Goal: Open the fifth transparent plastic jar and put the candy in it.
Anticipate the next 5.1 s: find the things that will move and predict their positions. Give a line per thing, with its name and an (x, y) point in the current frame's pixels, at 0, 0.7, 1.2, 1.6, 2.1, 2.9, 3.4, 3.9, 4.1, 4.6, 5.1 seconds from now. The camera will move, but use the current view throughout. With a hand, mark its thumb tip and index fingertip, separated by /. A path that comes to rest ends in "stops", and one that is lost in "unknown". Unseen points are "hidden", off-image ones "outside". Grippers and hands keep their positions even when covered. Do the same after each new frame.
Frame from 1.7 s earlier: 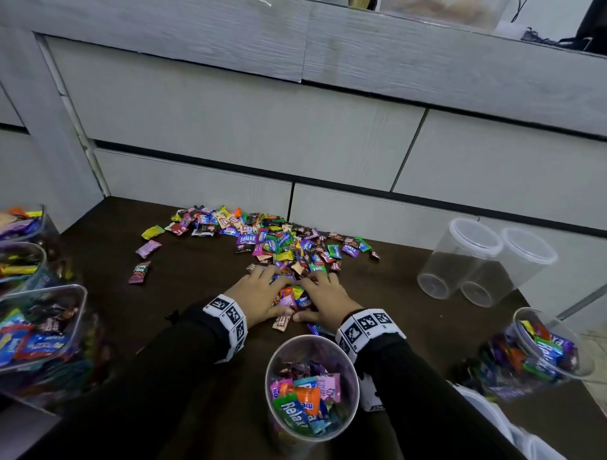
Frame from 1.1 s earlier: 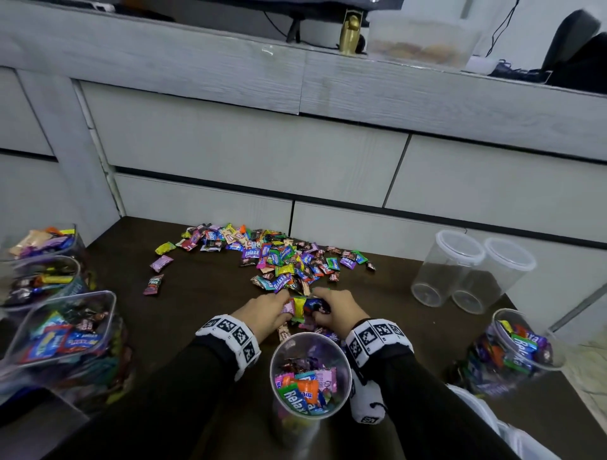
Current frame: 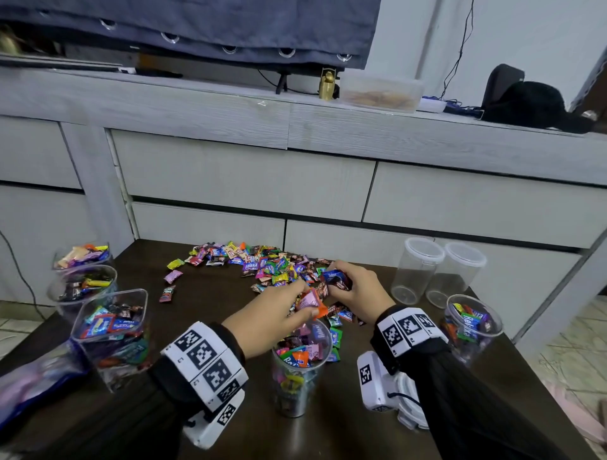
round transparent plastic jar: (298, 368) (298, 368) (298, 368) (298, 368) (295, 361) (294, 358) (295, 356) (297, 354) (294, 355) (294, 356) (315, 369)
handful of wrapped candies: (309, 301) (308, 343) (309, 338) (300, 339) (300, 339) hidden hidden hidden hidden hidden hidden
handful of wrapped candies: (336, 279) (333, 286) (336, 282) (338, 276) (323, 268) (305, 309) (299, 325) (293, 333) (293, 333) (293, 333) (318, 345)
left hand: (320, 308)/(311, 305) (306, 349)/(302, 324) (320, 349)/(316, 323) (321, 334)/(322, 311) (309, 356)/(310, 306) (310, 371)/(306, 308) (313, 365)/(304, 305) (311, 367)/(303, 307) (310, 367)/(304, 309) (310, 367)/(303, 308) (290, 392)/(297, 321)
right hand: (326, 285)/(323, 274) (324, 292)/(323, 277) (326, 288)/(326, 276) (326, 283)/(327, 273) (312, 274)/(314, 265) (296, 303)/(294, 306) (287, 320)/(285, 309) (300, 306)/(295, 297) (295, 340)/(287, 321) (297, 346)/(291, 330) (314, 377)/(308, 316)

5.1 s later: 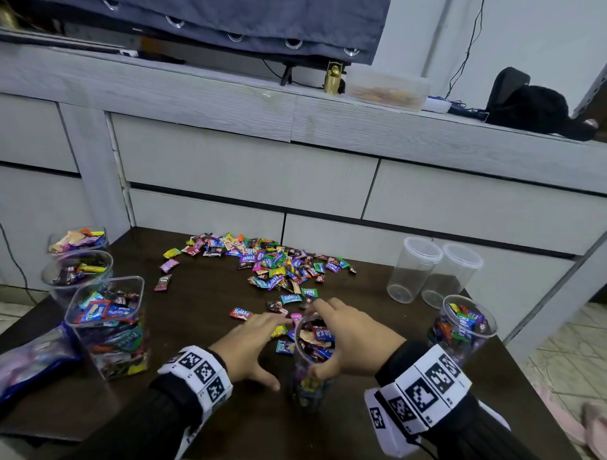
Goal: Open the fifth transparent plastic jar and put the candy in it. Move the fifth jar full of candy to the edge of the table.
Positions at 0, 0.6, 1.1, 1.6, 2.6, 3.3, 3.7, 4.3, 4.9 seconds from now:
round transparent plastic jar: (313, 362) (381, 309) (427, 305) stops
round transparent plastic jar: (413, 271) (413, 271) (399, 267) (388, 267) (364, 307) (290, 366) (284, 357) (286, 354) (297, 358)
round clip-on plastic lid: (423, 249) (423, 249) (416, 243) (400, 253) (364, 274) (293, 331) (290, 323) (290, 318) (302, 327)
handful of wrapped candies: (316, 339) hidden hidden hidden hidden (432, 285) stops
left hand: (284, 384)/(293, 315) (266, 360)/(238, 317) (267, 359)/(239, 316) (267, 361)/(237, 317) (265, 367)/(239, 321) (289, 386)/(290, 309) (287, 371)/(287, 312) (294, 366)/(289, 305) (290, 371)/(296, 307)
right hand: (310, 370)/(306, 310) (380, 287)/(386, 266) (401, 266)/(420, 252) (395, 242)/(401, 236) (350, 292)/(368, 261) (290, 370)/(291, 303) (302, 333)/(319, 348) (303, 324)/(328, 344) (300, 290)/(321, 315)

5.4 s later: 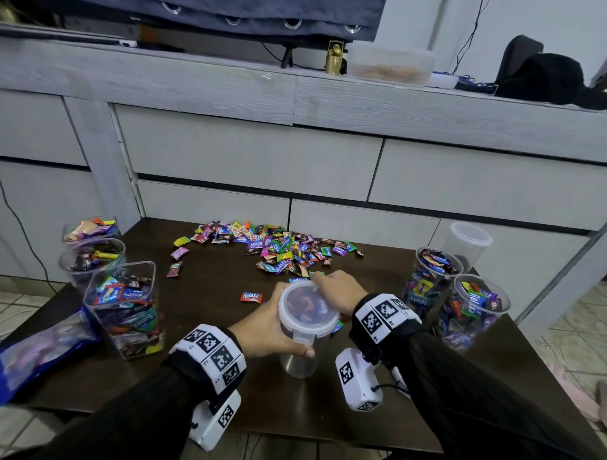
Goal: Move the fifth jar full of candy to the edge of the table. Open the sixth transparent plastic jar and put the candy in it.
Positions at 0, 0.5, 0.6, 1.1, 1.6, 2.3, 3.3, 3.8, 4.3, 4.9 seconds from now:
round transparent plastic jar: (303, 333) (301, 333) (300, 333) (303, 333) (302, 332) (304, 334) (309, 345) stops
round clip-on plastic lid: (308, 308) (306, 306) (305, 304) (307, 306) (306, 304) (382, 295) (437, 359) stops
left hand: (312, 352)/(302, 291) (296, 349)/(303, 289) (293, 346)/(301, 288) (308, 347)/(306, 289) (302, 350)/(310, 289) (305, 358)/(311, 302) (276, 319)/(265, 298) (247, 254)/(227, 246) (224, 241)/(199, 234) (302, 286)/(287, 266)
right hand: (315, 273)/(323, 296) (319, 264)/(329, 297) (314, 258)/(324, 291) (319, 269)/(324, 287) (291, 301)/(298, 269) (366, 318)/(371, 274) (313, 332)/(332, 300) (307, 302)/(324, 258) (282, 286)/(284, 247) (300, 316)/(305, 266)

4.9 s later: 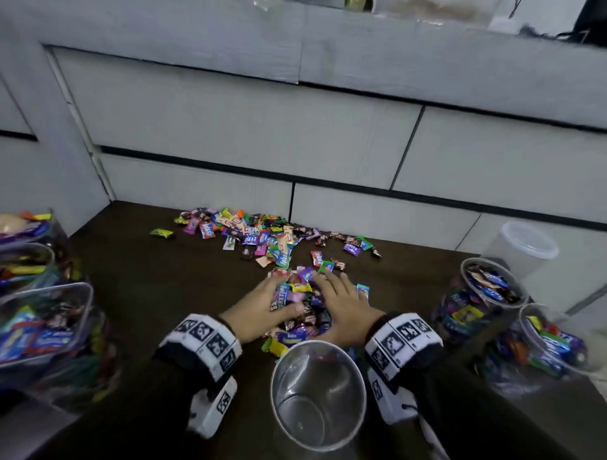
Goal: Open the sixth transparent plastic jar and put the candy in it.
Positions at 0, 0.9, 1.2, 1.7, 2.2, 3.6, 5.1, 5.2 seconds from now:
handful of wrapped candies: (285, 298) (286, 296) (275, 286) (277, 254) (317, 315) (299, 417) stops
handful of wrapped candies: (314, 301) (304, 298) (330, 287) (361, 262) (379, 265) (376, 266) (300, 408) (300, 408)
left hand: (305, 306)/(287, 273) (289, 312)/(286, 285) (281, 299)/(270, 286) (292, 265)/(278, 259) (338, 367)/(328, 338) (360, 448)/(344, 371) (259, 365)/(273, 309) (255, 332)/(242, 308)
right hand: (302, 344)/(310, 273) (306, 314)/(301, 287) (321, 297)/(325, 281) (341, 274)/(349, 254) (358, 280)/(366, 269) (356, 282)/(364, 279) (384, 324)/(388, 294) (371, 379)/(394, 344)

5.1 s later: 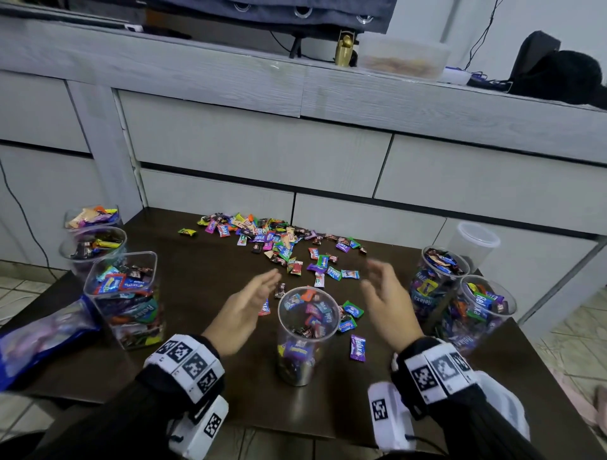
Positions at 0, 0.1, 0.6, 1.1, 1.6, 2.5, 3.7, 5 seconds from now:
handful of wrapped candies: hidden hidden hidden hidden (293, 279) (291, 288) (316, 302) (295, 352)
handful of wrapped candies: hidden hidden hidden hidden (310, 283) (320, 293) (350, 261) (322, 263)
left hand: (276, 289)/(281, 272) (268, 292)/(257, 280) (281, 310)/(276, 280) (281, 292)/(270, 245) (303, 288)/(305, 263) (283, 295)/(287, 278) (313, 310)/(303, 288) (314, 347)/(306, 264)
right hand: (360, 282)/(364, 263) (353, 331)/(372, 309) (320, 307)/(330, 287) (310, 312)/(330, 258) (302, 301)/(304, 255) (324, 295)/(318, 285) (337, 272)/(332, 267) (307, 273)/(305, 264)

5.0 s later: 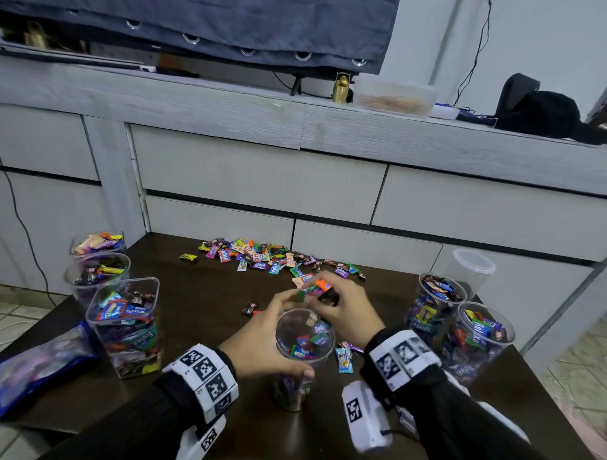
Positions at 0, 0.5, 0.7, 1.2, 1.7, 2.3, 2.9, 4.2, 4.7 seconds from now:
handful of wrapped candies: (321, 289) (301, 338) (297, 353) stops
handful of wrapped candies: hidden hidden hidden hidden hidden hidden (265, 265) (282, 297) (278, 279)
handful of wrapped candies: hidden hidden hidden hidden hidden hidden (288, 264) (311, 302) (332, 289)
left hand: (313, 375)/(305, 290) (312, 369)/(306, 297) (310, 372)/(307, 303) (270, 310)/(253, 295) (276, 333)/(271, 308) (214, 244)/(184, 245) (268, 259)/(253, 248) (288, 308)/(283, 289) (286, 278)/(278, 276)
right hand: (306, 299)/(304, 290) (306, 333)/(281, 322) (302, 340)/(282, 319) (338, 337)/(366, 320) (305, 334)/(315, 309) (333, 267)/(354, 269) (284, 273)/(289, 252) (314, 310)/(304, 295) (326, 296)/(325, 290)

